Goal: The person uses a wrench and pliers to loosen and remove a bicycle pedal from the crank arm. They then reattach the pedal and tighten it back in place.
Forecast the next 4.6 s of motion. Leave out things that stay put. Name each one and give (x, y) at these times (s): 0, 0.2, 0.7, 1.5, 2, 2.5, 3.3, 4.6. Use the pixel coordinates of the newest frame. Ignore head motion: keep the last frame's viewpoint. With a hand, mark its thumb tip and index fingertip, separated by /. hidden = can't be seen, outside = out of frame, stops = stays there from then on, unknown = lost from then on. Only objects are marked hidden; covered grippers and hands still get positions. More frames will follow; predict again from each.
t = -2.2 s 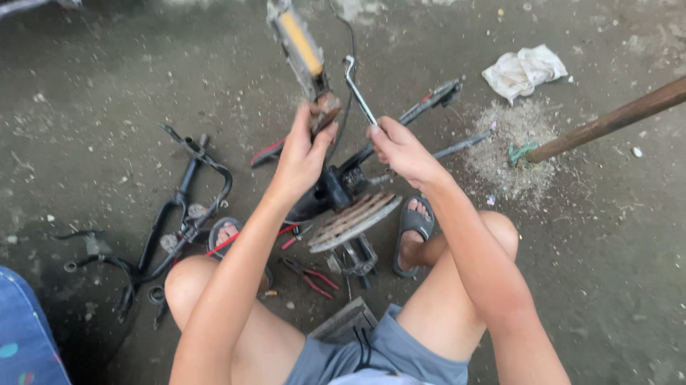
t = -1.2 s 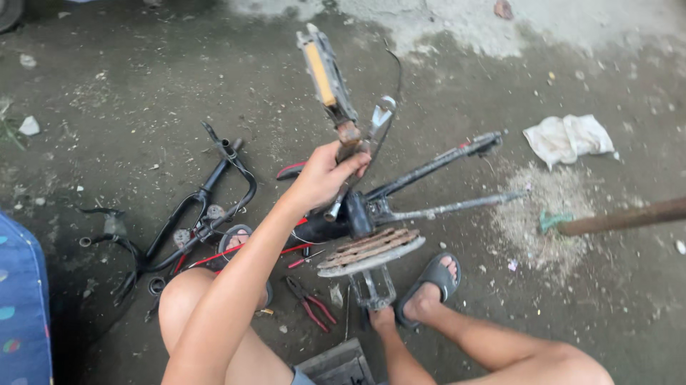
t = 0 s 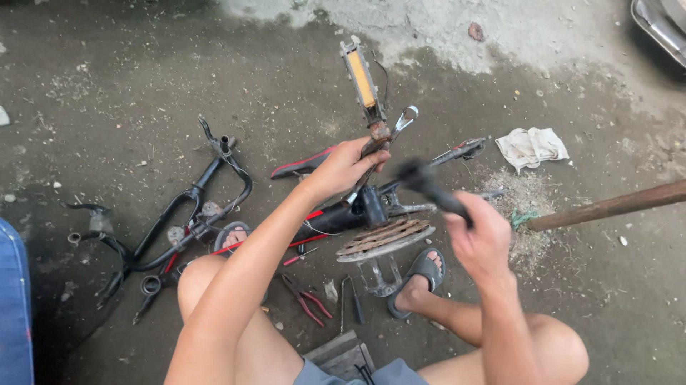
red-handled pliers: (305, 299) (305, 299) (305, 299) (305, 299) (305, 299) (308, 286) (473, 308) (411, 193)
black metal stem tube: (434, 192) (414, 167) (454, 159) hidden hidden hidden (367, 273) hidden
left hand: (386, 158)/(379, 160) (379, 160)/(380, 161) (383, 154)/(382, 159) (377, 158)/(372, 162) (372, 163)/(371, 163) (377, 157)/(374, 158) (383, 160)/(380, 161) (374, 160)/(373, 160)
right hand: (450, 212)/(457, 203) (437, 183)/(452, 168) (463, 172)/(477, 163) (380, 272)/(393, 271) (300, 325)/(308, 307) (297, 303)/(305, 290) (464, 320)/(440, 319) (416, 197)/(437, 152)

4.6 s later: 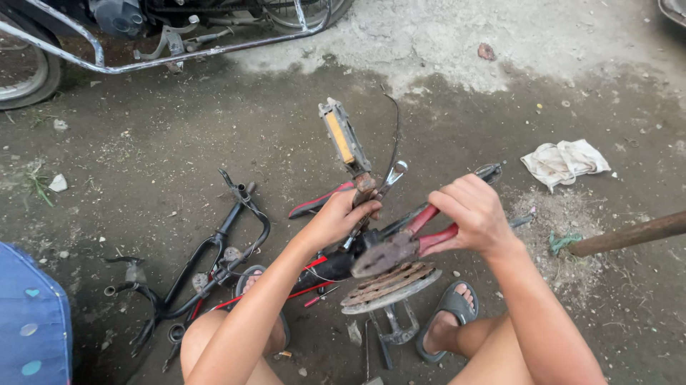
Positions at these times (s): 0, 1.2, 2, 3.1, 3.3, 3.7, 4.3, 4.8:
red-handled pliers: (409, 243) (416, 205) (404, 193) (404, 194) (405, 195) (426, 190) (397, 215) (407, 216)
right hand: (416, 247)/(432, 198) (419, 231)/(438, 184) (425, 194)/(429, 184) (416, 203)/(424, 190) (418, 203)/(421, 190) (422, 201)/(427, 188) (429, 207)/(433, 198) (445, 204)/(448, 196)

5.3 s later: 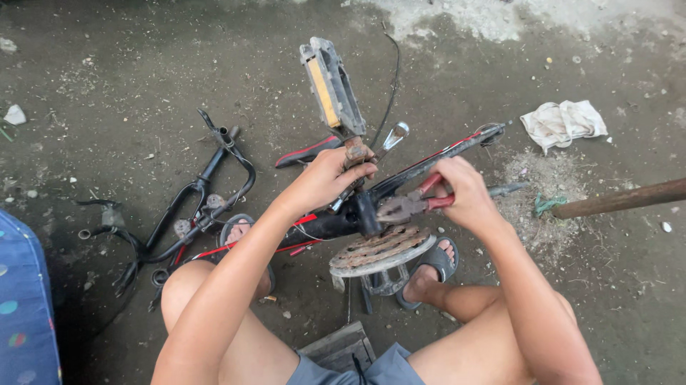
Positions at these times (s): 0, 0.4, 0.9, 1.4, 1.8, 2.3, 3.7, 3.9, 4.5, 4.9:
red-handled pliers: (418, 202) (443, 190) (456, 185) (484, 164) (477, 168) (410, 171) (380, 174) (378, 156) (373, 205) (379, 165)
right hand: (437, 189)/(434, 181) (463, 217)/(464, 198) (472, 197)/(475, 214) (491, 177)/(510, 178) (494, 191)/(478, 177) (400, 192)/(419, 144) (398, 146)/(411, 141) (402, 145)/(418, 130) (393, 153)/(410, 149) (402, 148)/(418, 139)

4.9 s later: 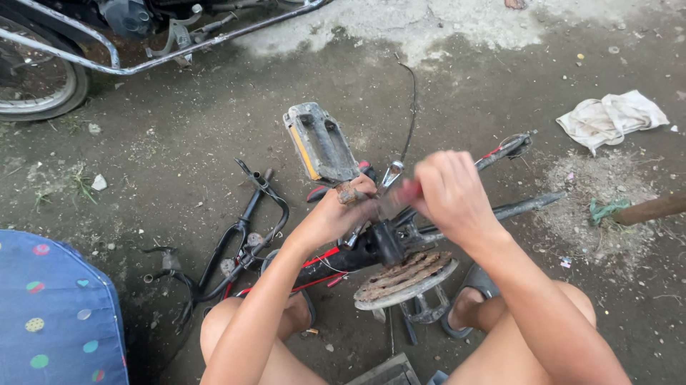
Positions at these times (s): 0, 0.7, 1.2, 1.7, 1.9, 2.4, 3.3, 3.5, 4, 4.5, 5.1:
silver ring wrench: (377, 197) (374, 199) (384, 193) (386, 208) (389, 208) (388, 209) (389, 206) (383, 221) (389, 217) (394, 214) (419, 188)
black and red bicycle frame with crank and pedals: (386, 245) (390, 241) (392, 239) (390, 252) (389, 255) (387, 257) (389, 256) (391, 255) stops
red-handled pliers: (392, 202) (386, 227) (398, 199) (423, 102) (430, 109) (438, 119) (422, 164) (396, 145) (407, 139) (414, 151) (371, 180)
left hand: (377, 210)/(374, 200) (377, 200)/(373, 191) (378, 201)/(387, 187) (394, 207)/(393, 188) (393, 213)/(396, 193) (393, 215)/(399, 190) (394, 214)/(398, 188) (396, 214)/(399, 192) (396, 218)/(397, 201) (399, 217)/(402, 201) (399, 220)/(406, 207)
right hand: (414, 184)/(425, 175) (401, 190)/(414, 185) (411, 210)/(424, 184) (384, 139)/(414, 132) (391, 150)/(428, 139) (392, 162)/(429, 150) (378, 178)/(416, 169) (369, 171)/(410, 168) (383, 169)/(421, 168) (381, 182)/(420, 166) (350, 210)/(394, 188)

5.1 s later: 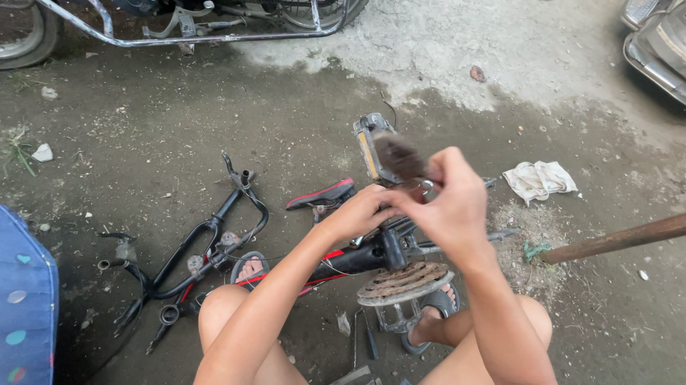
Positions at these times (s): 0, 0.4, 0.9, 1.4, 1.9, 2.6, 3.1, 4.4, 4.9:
silver ring wrench: (420, 189) (405, 200) (399, 205) (392, 207) (396, 203) (397, 200) (392, 206) (364, 169) (330, 184)
black and red bicycle frame with crank and pedals: (391, 250) (390, 247) (387, 249) (387, 247) (387, 247) (385, 246) (386, 245) (373, 204) (366, 198)
red-handled pliers: (409, 166) (456, 160) (466, 163) (459, 193) (413, 210) (435, 226) (438, 199) (428, 366) (428, 366)
left hand: (400, 215)/(406, 205) (398, 212)/(401, 199) (396, 214)/(400, 201) (395, 212)/(399, 197) (393, 212)/(394, 199) (392, 211)/(389, 202) (389, 212)/(390, 200) (370, 163)/(367, 160) (343, 180)/(340, 171)
right hand: (385, 190)/(430, 174) (419, 169)/(451, 162) (435, 165)/(462, 167) (435, 192)/(460, 198) (431, 192)/(441, 203) (438, 184)/(445, 200) (447, 198)/(451, 194) (430, 291)/(418, 284) (437, 279)/(443, 269)

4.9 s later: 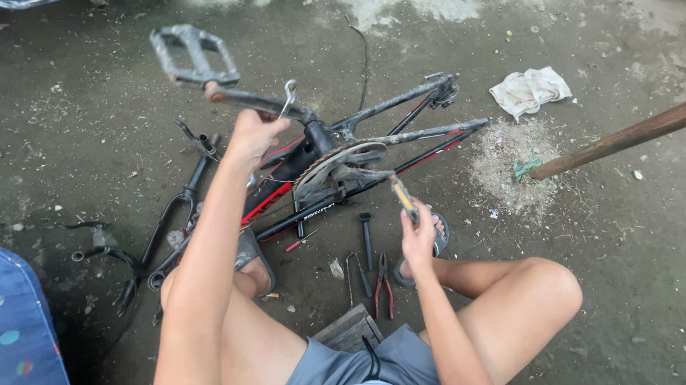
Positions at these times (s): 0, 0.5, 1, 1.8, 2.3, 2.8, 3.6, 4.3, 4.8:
silver ring wrench: (274, 128) (236, 154) (275, 192) (298, 231) (483, 350) (419, 212) (370, 211) (398, 194) (379, 202)
black and red bicycle frame with crank and pedals: (318, 139) (321, 142) (327, 141) (317, 152) (318, 174) (339, 186) (335, 187) (335, 185) (330, 183)
left hand: (288, 122)/(284, 112) (260, 133)/(264, 149) (289, 164)/(317, 167) (314, 238)/(320, 246) (326, 287)/(308, 249) (376, 303)/(364, 277) (366, 301)/(338, 264) (362, 302)/(334, 253) (356, 295)/(328, 246)
right hand: (404, 213)/(410, 202) (452, 183)/(464, 163) (362, 238)/(352, 205) (298, 277)/(296, 252) (447, 316)/(439, 303) (453, 213)/(450, 196) (380, 215)/(361, 211) (413, 230)/(383, 205) (401, 173)/(403, 154)

